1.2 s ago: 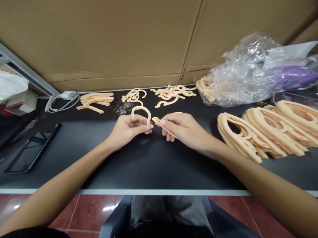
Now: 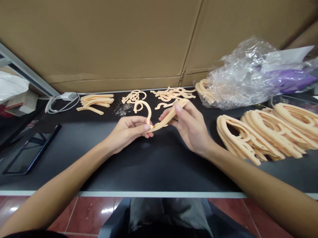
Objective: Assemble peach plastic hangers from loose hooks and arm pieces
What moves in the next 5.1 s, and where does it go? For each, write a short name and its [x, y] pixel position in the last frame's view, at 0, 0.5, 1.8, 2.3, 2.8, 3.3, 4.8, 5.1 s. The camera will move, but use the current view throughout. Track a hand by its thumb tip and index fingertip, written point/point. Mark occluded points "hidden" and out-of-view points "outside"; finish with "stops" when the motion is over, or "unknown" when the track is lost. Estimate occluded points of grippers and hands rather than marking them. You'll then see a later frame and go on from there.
peach plastic hanger hook: [146, 104] [151, 114] [145, 123] [151, 124] [153, 123] [155, 128] [131, 85] [110, 74]
peach curved inner hanger arm: [168, 118] [173, 136] [178, 141] [164, 137] [161, 138] [164, 145] [163, 123] [138, 115]
left hand: [155, 129]/[153, 129] [153, 132]/[152, 133] [151, 130]/[152, 129] [152, 134]/[155, 134] [152, 134]/[157, 135] [151, 140]/[160, 139] [136, 111]/[136, 112] [114, 95]/[116, 102]
right hand: [174, 104]/[174, 110] [160, 131]/[159, 133] [161, 136]/[158, 138] [159, 135]/[162, 145] [160, 137]/[169, 147] [159, 138]/[171, 150] [173, 107]/[172, 117] [167, 119]/[165, 121]

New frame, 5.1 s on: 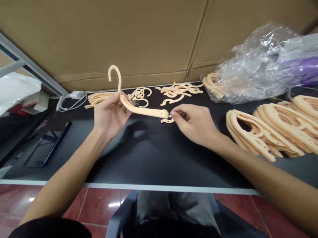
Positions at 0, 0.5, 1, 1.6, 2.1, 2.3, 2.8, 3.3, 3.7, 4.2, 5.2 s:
peach plastic hanger hook: [117, 69] [78, 67] [106, 74] [138, 92] [125, 75] [139, 110] [150, 102] [152, 106] [153, 110] [154, 106] [150, 96]
peach curved inner hanger arm: [144, 111] [98, 115] [107, 121] [111, 120] hidden hidden hidden hidden hidden hidden hidden
peach curved inner hanger arm: [90, 106] [108, 113] [114, 120] [154, 129] [153, 139] [155, 130] [170, 120] [163, 120] [162, 122] [166, 124] [185, 113]
left hand: [120, 91]/[123, 98] [86, 81]/[88, 87] [101, 88]/[104, 93] [112, 94]/[123, 92] [131, 102]/[131, 92] [149, 119]/[138, 111] [154, 125]/[143, 116] [157, 128]/[153, 126] [154, 127]/[154, 128] [154, 124]/[156, 124] [153, 121]/[153, 119]
right hand: [173, 115]/[171, 117] [115, 121]/[110, 116] [121, 126]/[123, 125] [163, 133]/[153, 136] [158, 136]/[156, 138] [161, 129]/[159, 131] [169, 121]/[160, 120] [167, 121]/[162, 123] [167, 123]/[160, 127] [168, 125]/[168, 132] [178, 95]/[184, 98]

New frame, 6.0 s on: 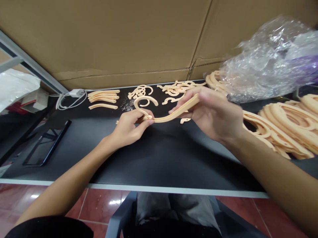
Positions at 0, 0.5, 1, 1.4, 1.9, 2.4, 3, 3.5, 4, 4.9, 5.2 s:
peach plastic hanger hook: [142, 99] [157, 121] [157, 102] [157, 110] [160, 111] [166, 113] [166, 118] [156, 99] [127, 74] [114, 75] [134, 86]
peach curved inner hanger arm: [119, 122] [126, 126] [141, 128] hidden hidden hidden [124, 126] hidden hidden hidden hidden
peach curved inner hanger arm: [178, 112] [189, 143] [178, 135] [176, 136] [167, 134] [172, 141] [179, 143] [178, 133] [161, 121] [149, 110] [158, 122]
left hand: [153, 121]/[150, 123] [160, 134]/[160, 139] [157, 127]/[157, 126] [159, 129]/[160, 131] [160, 132]/[161, 135] [162, 138]/[163, 143] [162, 137]/[164, 140] [156, 123]/[158, 124] [138, 107]/[138, 108] [129, 102]/[129, 102] [141, 109]/[137, 107]
right hand: [201, 86]/[190, 100] [164, 141]/[165, 142] [167, 132]/[164, 133] [167, 132]/[170, 139] [170, 133]/[178, 142] [171, 136]/[181, 145] [171, 138]/[180, 147] [175, 110]/[175, 118] [178, 108]/[172, 109] [192, 105]/[179, 108] [184, 122]/[177, 119]

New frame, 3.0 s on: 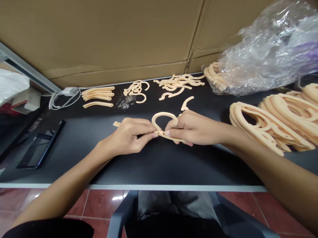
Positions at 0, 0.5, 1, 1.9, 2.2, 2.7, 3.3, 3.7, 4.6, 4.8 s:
peach plastic hanger hook: [162, 114] [151, 95] [118, 68] [105, 70] [127, 81] [134, 104] [135, 100] [116, 102] stops
peach curved inner hanger arm: [118, 124] hidden hidden hidden hidden hidden [116, 128] [108, 123] [111, 116] [112, 119]
peach curved inner hanger arm: [176, 139] [175, 130] [157, 117] [144, 107] [155, 119] [159, 122] [166, 122] [162, 124] [138, 122] [137, 122]
peach notched hanger end piece: [186, 103] [186, 103] [186, 103] [184, 108] [184, 113] [183, 111] [173, 104] [178, 114] [180, 126] [180, 127]
left hand: [158, 134]/[161, 137] [153, 121]/[154, 121] [133, 104]/[133, 105] [123, 98]/[123, 99] [136, 106]/[132, 104] [139, 116]/[132, 120] [169, 124]/[168, 124] [160, 124]/[162, 125] [165, 126]/[165, 130] [166, 126]/[165, 130]
right hand: [168, 135]/[178, 144] [171, 106]/[172, 114] [175, 104]/[169, 105] [189, 99]/[177, 103] [182, 118]/[174, 115] [179, 115]/[178, 118] [178, 104]/[173, 108] [177, 112]/[175, 119] [178, 123]/[183, 131] [179, 124]/[181, 130]

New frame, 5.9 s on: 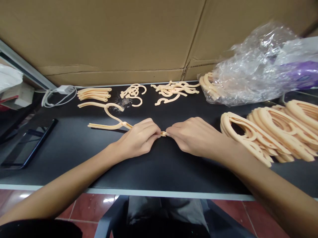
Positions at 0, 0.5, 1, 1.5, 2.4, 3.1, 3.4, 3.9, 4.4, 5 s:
peach plastic hanger hook: [110, 105] [112, 105] [107, 106] [115, 64] [137, 63] [157, 72] [170, 70] [144, 106] [139, 112] [133, 107]
peach curved inner hanger arm: [105, 127] [107, 126] [102, 125] [105, 109] [107, 86] [167, 115] [175, 110] [167, 129] [166, 135] [160, 132]
peach curved inner hanger arm: [129, 126] [130, 126] [150, 128] [149, 112] [133, 121] [126, 130] [140, 111] [116, 136] [113, 138] [112, 137]
peach notched hanger end piece: [167, 134] [166, 135] [167, 128] [177, 119] [162, 162] [58, 151] [95, 115] [86, 142] [81, 143] [74, 149]
peach notched hanger end piece: [167, 100] [167, 100] [167, 100] [167, 100] [167, 100] [167, 100] [167, 100] [167, 100] [161, 102] [168, 114]
left hand: [159, 133]/[159, 139] [157, 133]/[158, 141] [157, 128]/[160, 129] [152, 118]/[149, 122] [132, 99]/[131, 114] [149, 119]/[138, 143] [166, 145]/[161, 152] [160, 131]/[164, 130] [162, 133]/[161, 129] [159, 131]/[159, 133]
right hand: [174, 133]/[176, 140] [175, 135]/[174, 140] [169, 129]/[169, 132] [172, 117]/[170, 123] [168, 113]/[167, 124] [169, 119]/[168, 125] [177, 114]/[180, 123] [165, 131]/[161, 132] [168, 108]/[162, 103] [170, 112]/[167, 113]

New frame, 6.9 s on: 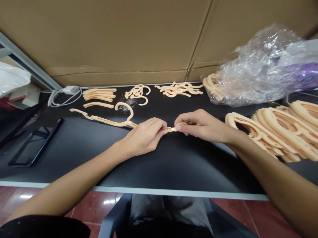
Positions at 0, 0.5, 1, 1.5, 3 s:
peach plastic hanger hook: [127, 106] [130, 108] [130, 106] [122, 104] [120, 102]
peach curved inner hanger arm: [110, 122] [110, 125] [110, 124] [108, 127] [106, 128]
peach notched hanger end piece: [82, 113] [81, 118] [84, 118] [81, 125] [73, 127]
right hand: [176, 128]/[178, 133] [176, 129]/[175, 134] [176, 129]/[175, 134] [176, 132]/[179, 138] [175, 126]/[172, 128]

